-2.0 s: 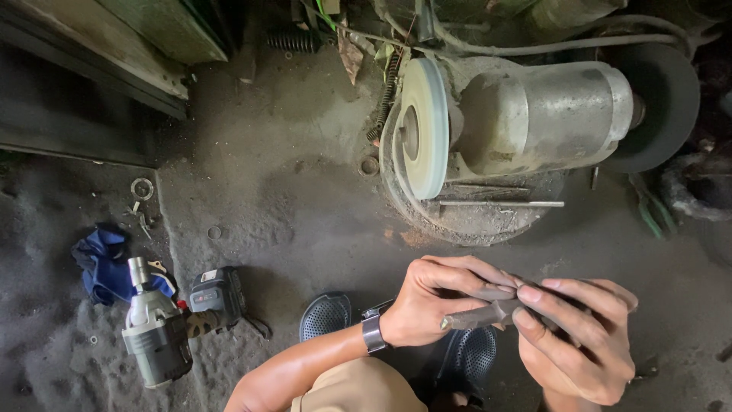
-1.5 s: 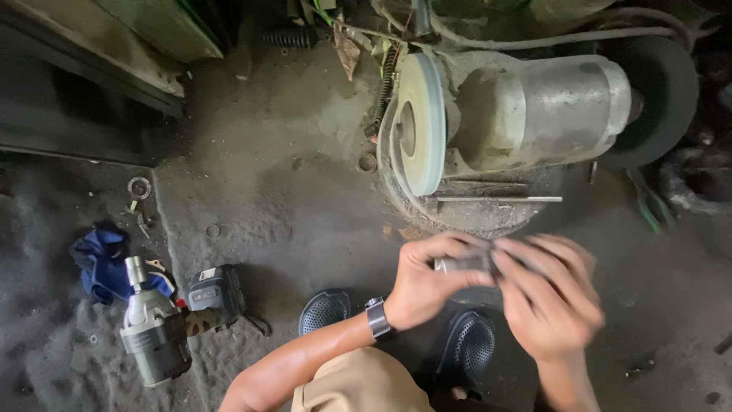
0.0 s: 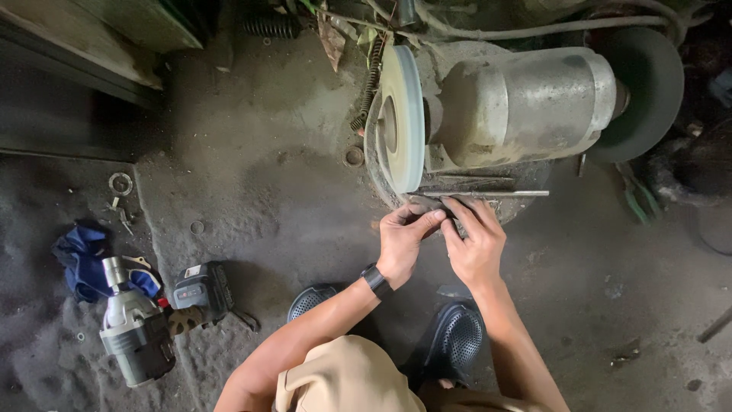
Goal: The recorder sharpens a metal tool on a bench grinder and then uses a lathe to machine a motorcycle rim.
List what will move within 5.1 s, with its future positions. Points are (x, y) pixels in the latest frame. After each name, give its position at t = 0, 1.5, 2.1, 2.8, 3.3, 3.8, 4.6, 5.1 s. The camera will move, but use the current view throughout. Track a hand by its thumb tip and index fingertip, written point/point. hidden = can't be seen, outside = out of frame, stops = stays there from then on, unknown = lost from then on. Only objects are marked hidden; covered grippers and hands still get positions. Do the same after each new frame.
steel lathe cutting tool: (432, 205) (432, 204) (431, 204) (433, 209) (466, 304) (466, 331) stops
left hand: (437, 214)/(436, 212) (436, 212)/(435, 210) (436, 212)/(436, 209) (439, 217)/(438, 213) (471, 303)/(479, 283) (470, 323)/(479, 308) (469, 327)/(478, 317) (468, 326)/(477, 317)
right hand: (444, 218)/(449, 198) (445, 216)/(448, 197) (444, 217)/(448, 198) (446, 220)/(449, 200) (487, 289)/(492, 293) (489, 317)/(497, 323) (488, 326)/(496, 334) (488, 328)/(497, 337)

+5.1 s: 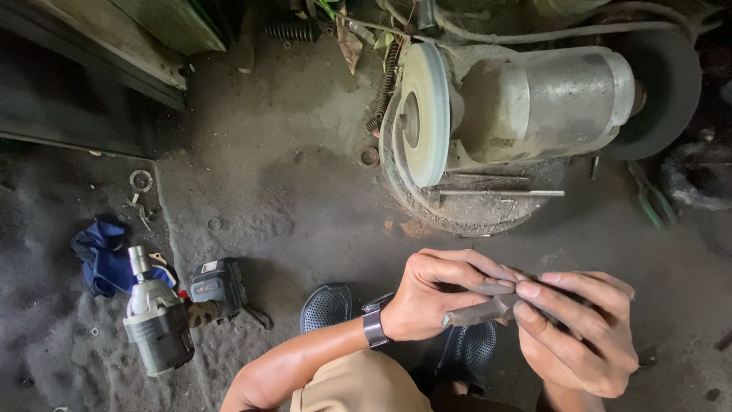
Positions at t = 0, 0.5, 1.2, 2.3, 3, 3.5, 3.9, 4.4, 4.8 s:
steel lathe cutting tool: (489, 310) (486, 293) (480, 280) (474, 224) hidden hidden hidden hidden hidden
left hand: (491, 302)/(500, 291) (494, 315)/(484, 289) (492, 302)/(481, 280) (475, 229)/(465, 226) unknown
right hand: (511, 301)/(522, 308) (514, 291)/(519, 268) (509, 280)/(525, 259) (502, 176)/(512, 177) unknown

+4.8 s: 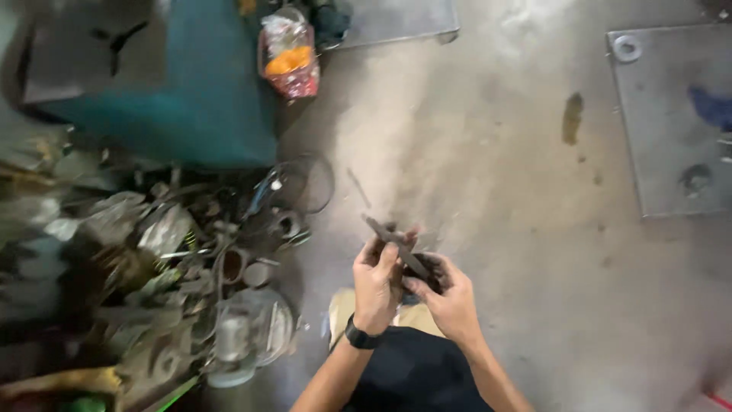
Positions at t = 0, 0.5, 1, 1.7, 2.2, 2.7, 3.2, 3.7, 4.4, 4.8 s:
steel lathe cutting tool: (400, 248) outside outside outside outside outside outside outside outside outside
left hand: (393, 244)/(395, 227) outside outside outside outside outside outside outside outside outside
right hand: (411, 281)/(411, 261) (573, 27)/(579, 19) outside outside outside outside outside outside outside outside

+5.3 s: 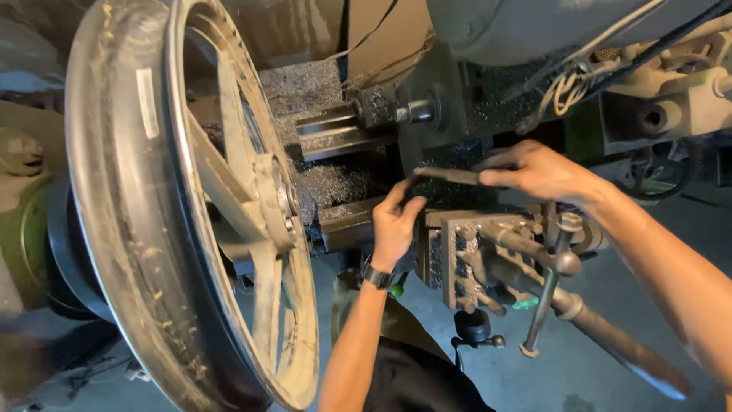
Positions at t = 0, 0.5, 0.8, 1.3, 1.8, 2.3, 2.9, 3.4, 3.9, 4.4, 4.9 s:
steel lathe cutting tool: (457, 176) (448, 204) (443, 213) (440, 214) (439, 218) (427, 221) (419, 215) (420, 213) (419, 216) stops
T-handle socket wrench: (555, 261) (555, 261) (555, 261) (555, 261) (555, 261) (555, 261) (548, 270) (552, 223) (541, 267) (546, 247) (558, 265)
left hand: (417, 196)/(415, 177) (431, 213)/(435, 198) (434, 225)/(437, 207) (434, 227)/(435, 207) (437, 230)/(441, 210) (435, 235)/(438, 209) (425, 226)/(431, 207) (428, 227)/(433, 213) stops
right hand: (488, 178)/(485, 170) (480, 193)/(471, 187) (478, 208)/(471, 201) (475, 208)/(467, 201) (478, 211)/(473, 205) (546, 195)/(544, 176) outside/(482, 367) (622, 226)/(599, 206) (501, 357)/(500, 286) (568, 308)/(633, 230) (613, 304)/(602, 260)

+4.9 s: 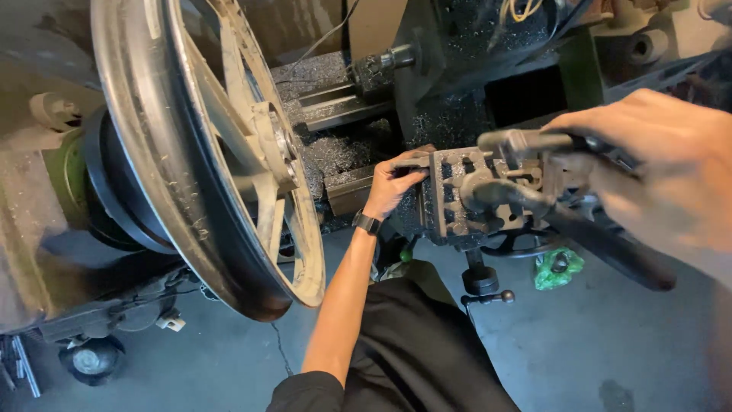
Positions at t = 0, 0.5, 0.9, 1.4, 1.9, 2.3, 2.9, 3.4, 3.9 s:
T-handle socket wrench: (517, 142) (497, 150) (491, 161) (485, 150) (423, 118) (499, 146) (464, 166) (460, 148) (547, 183)
right hand: (565, 164)/(551, 123) (504, 163)/(464, 153) (548, 140)/(535, 89) (522, 259)/(487, 231) (422, 118)/(427, 68) (524, 168)/(488, 134) (497, 179)/(468, 141) (451, 144)/(492, 150) (555, 166)/(525, 157)

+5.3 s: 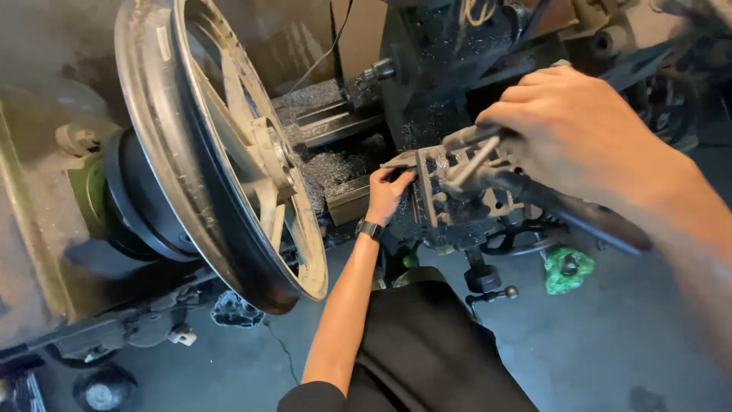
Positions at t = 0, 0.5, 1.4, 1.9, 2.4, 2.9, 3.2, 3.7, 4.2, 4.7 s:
T-handle socket wrench: (486, 147) (438, 160) (430, 150) (406, 366) (266, 328) hidden hidden hidden hidden hidden
motorcycle wheel rim: (223, 154) (223, 154) (223, 154) (223, 154) (223, 154) (223, 154) (223, 154) (223, 154) (248, 183) (246, 154)
short brass-colored drift bar: hidden hidden hidden hidden hidden hidden hidden (313, 354) (405, 350) (402, 335)
left hand: (412, 173)/(412, 163) (411, 175)/(412, 165) (415, 166)/(414, 161) (320, 378)/(317, 343) (278, 335)/(277, 338) (297, 235)/(295, 234) (311, 235)/(308, 237) (321, 381)/(319, 362) (138, 61)/(151, 104) (294, 289)/(284, 273)
right hand: (507, 143)/(497, 127) (462, 163)/(443, 128) (441, 154)/(456, 128) (445, 344)/(436, 336) outside/(277, 405) (310, 347)/(308, 334) (334, 328)/(334, 309) (360, 351)/(352, 341) (393, 351)/(388, 332) (386, 335)/(388, 323)

